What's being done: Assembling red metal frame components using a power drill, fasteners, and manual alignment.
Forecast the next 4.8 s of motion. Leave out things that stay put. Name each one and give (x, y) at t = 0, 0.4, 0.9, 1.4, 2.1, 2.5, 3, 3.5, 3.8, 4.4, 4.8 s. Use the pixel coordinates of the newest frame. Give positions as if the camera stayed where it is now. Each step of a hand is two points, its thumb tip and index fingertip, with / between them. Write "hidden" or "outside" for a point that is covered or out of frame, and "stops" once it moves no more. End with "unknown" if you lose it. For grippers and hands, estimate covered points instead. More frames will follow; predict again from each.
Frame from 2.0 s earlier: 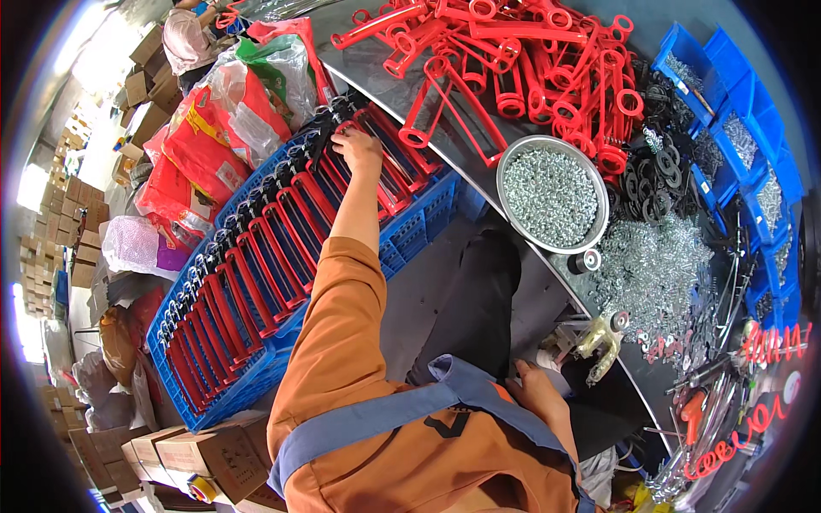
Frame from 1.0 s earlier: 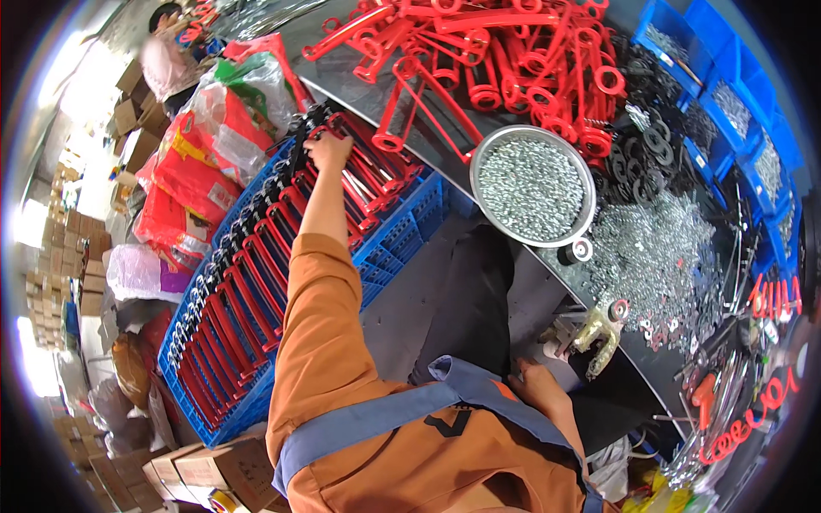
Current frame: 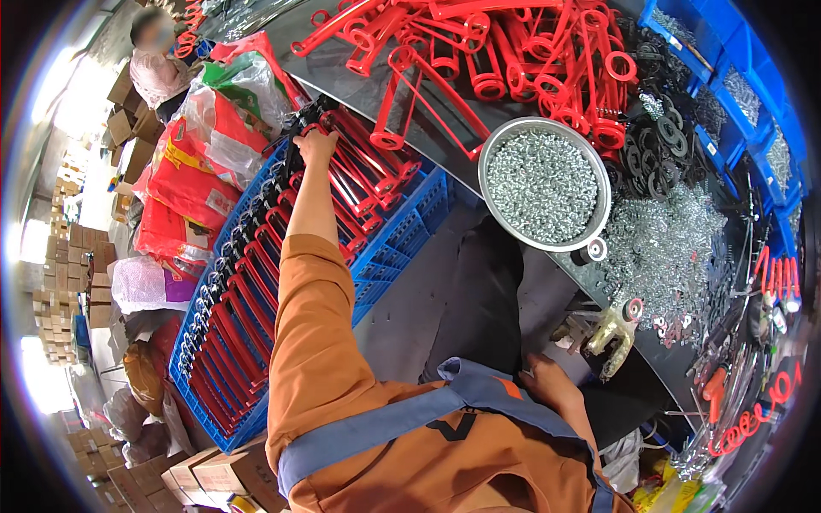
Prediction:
assembled red and black caulking gun: (336, 162) (328, 168) (328, 179) hidden hidden hidden hidden hidden hidden hidden hidden
black caulking gun handle with steel rod: hidden hidden hidden hidden hidden hidden hidden (771, 374) (683, 381) (569, 366) (581, 381)
left hand: (337, 133)/(316, 134) (327, 137)/(315, 147) (324, 143)/(306, 140) (355, 214)/(355, 204) (607, 358)/(622, 358) (616, 352)/(628, 352) (617, 352)/(626, 353) (632, 351)/(642, 337) (671, 401)/(714, 292) (592, 363)/(612, 343) (600, 365)/(615, 340)
right hand: (521, 377)/(527, 360) (519, 374)/(524, 355) (518, 375)/(525, 360) (602, 426)/(597, 398) (748, 252)/(748, 242) (744, 250)/(746, 240) (754, 280)/(752, 277) (732, 405)/(732, 402) (648, 425)/(649, 414) (581, 371)/(581, 363) (667, 218)/(670, 212)

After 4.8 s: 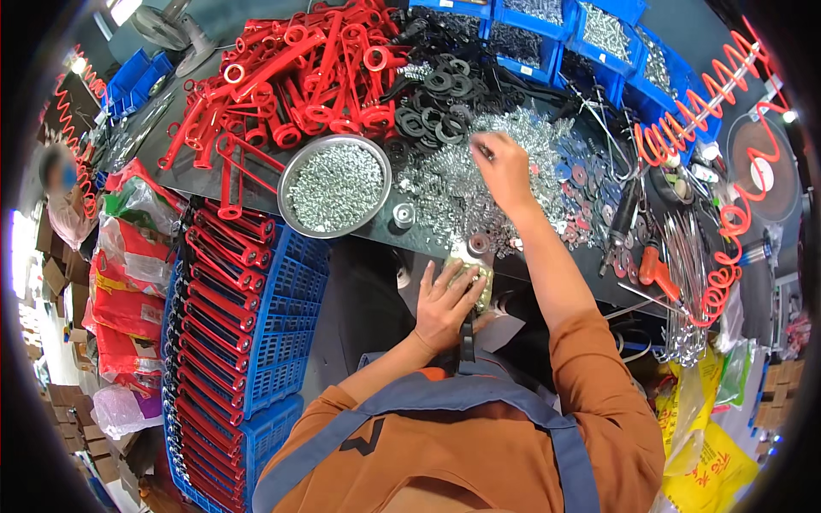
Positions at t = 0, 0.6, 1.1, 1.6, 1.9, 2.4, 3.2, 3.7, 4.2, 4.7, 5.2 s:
red metal caulking gun frame: (254, 160) (254, 160) (254, 160) (254, 160) (254, 160) (254, 160) (414, 198) (463, 220) (469, 225) (478, 228) (460, 218)
black ring washer: (484, 150) (478, 281) (470, 279) (471, 282) (471, 284) (471, 284) (471, 284) hidden hidden hidden hidden
metal disc with holes: hidden hidden hidden hidden hidden (634, 256) (513, 276) (516, 289) (480, 277) (477, 283) (473, 283)
left hand: (487, 310)/(481, 280) (434, 317)/(440, 293) (445, 309)/(457, 293) (436, 310)/(469, 298) (417, 303)/(443, 275) (267, 203)/(265, 205) (426, 288)/(417, 217) (460, 300)/(464, 250) (462, 303)/(449, 258) (462, 309)/(460, 283) (359, 235)/(358, 217)
right hand: (475, 152)/(476, 145) (493, 293)/(485, 278) (484, 303)/(482, 285) (551, 277)/(553, 265) (620, 265)/(627, 258) (636, 254)/(643, 252) (521, 276)/(514, 269) (522, 291)/(525, 284) (491, 301)/(488, 293) (490, 311)/(484, 299) (653, 268)/(653, 257)

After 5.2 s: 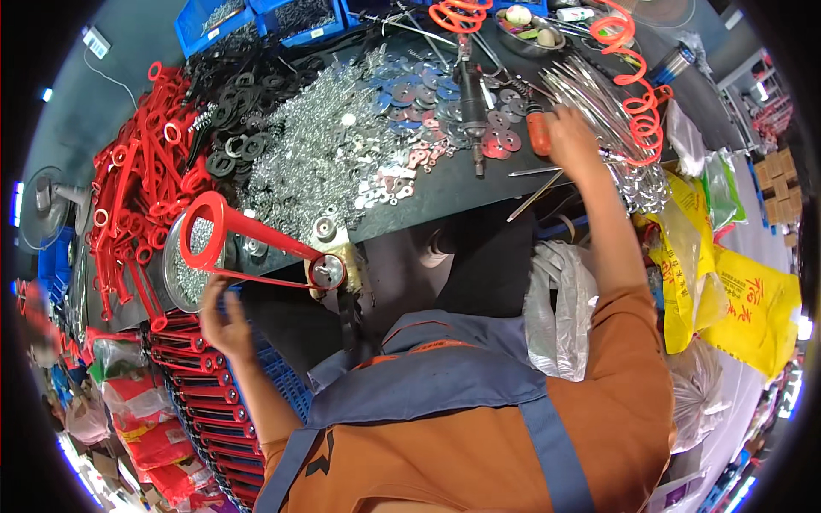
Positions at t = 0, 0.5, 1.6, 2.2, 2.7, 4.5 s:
red metal caulking gun frame: (257, 250) (257, 250) (257, 250) (257, 250) (303, 225) (274, 231)
orange pneumatic drill: (544, 133) (566, 114) (381, 305) (412, 281) (354, 243) (376, 306)
small silver screws: hidden (199, 257) (316, 311) (319, 315) (353, 277) (314, 327)
left hand: (231, 289)/(219, 277) (208, 250)/(205, 247) (300, 305)/(319, 318) (318, 308)/(330, 304) (355, 300)/(349, 283) (298, 331)/(314, 325)
right hand: (549, 136)/(542, 124) (582, 129)/(571, 109) (411, 338)/(390, 307) (431, 315)/(409, 283) (393, 271)/(374, 246) (410, 340)/(382, 310)

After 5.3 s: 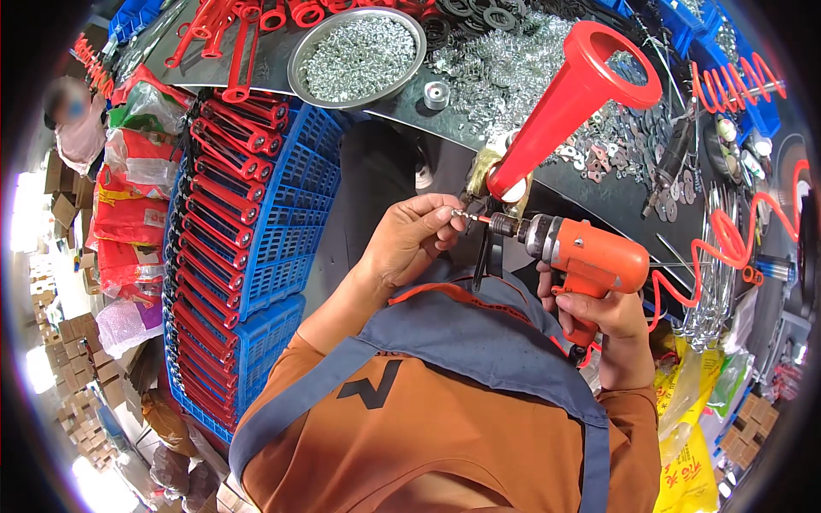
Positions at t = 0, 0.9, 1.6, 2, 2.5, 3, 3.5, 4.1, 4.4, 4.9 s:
black caulking gun handle with steel rod: (488, 250) (488, 250) (488, 250) (488, 250) (484, 256) (439, 226) (466, 237) (472, 232) (470, 226) (482, 226)
red metal caulking gun frame: (562, 113) (562, 113) (558, 113) (495, 96) (512, 91) (325, 105) (532, 133) (518, 110) (459, 123) (475, 103)
orange pneumatic drill: (590, 259) (618, 258) (594, 187) (692, 239) (692, 247) stops
black pneumatic screwdriver: (672, 156) (672, 156) (672, 156) (672, 156) (672, 156) (672, 156) (672, 156) (672, 156) (688, 144) (673, 161)
small silver screws: (459, 214) (437, 214) hidden hidden hidden hidden hidden hidden hidden hidden
round metal plunger disc: hidden hidden hidden hidden hidden hidden hidden (580, 81) (453, 103) hidden
left hand: (445, 206)/(456, 207) (465, 211)/(467, 199) (511, 209)/(498, 160) (403, 57)/(382, 13) (466, 164)/(519, 140) (277, 111)/(362, 79) (520, 170)/(528, 154) (528, 155)/(531, 146) (497, 158)/(498, 129) (511, 148)/(513, 134)
right hand: (563, 304)/(551, 254) (586, 294)/(585, 253) (609, 245)/(587, 204) (701, 261)/(699, 249) (536, 243)/(544, 218) (496, 231)/(470, 257) (510, 153)/(527, 134) (565, 123)/(577, 87) (676, 135)/(694, 133) (660, 149)/(675, 144)

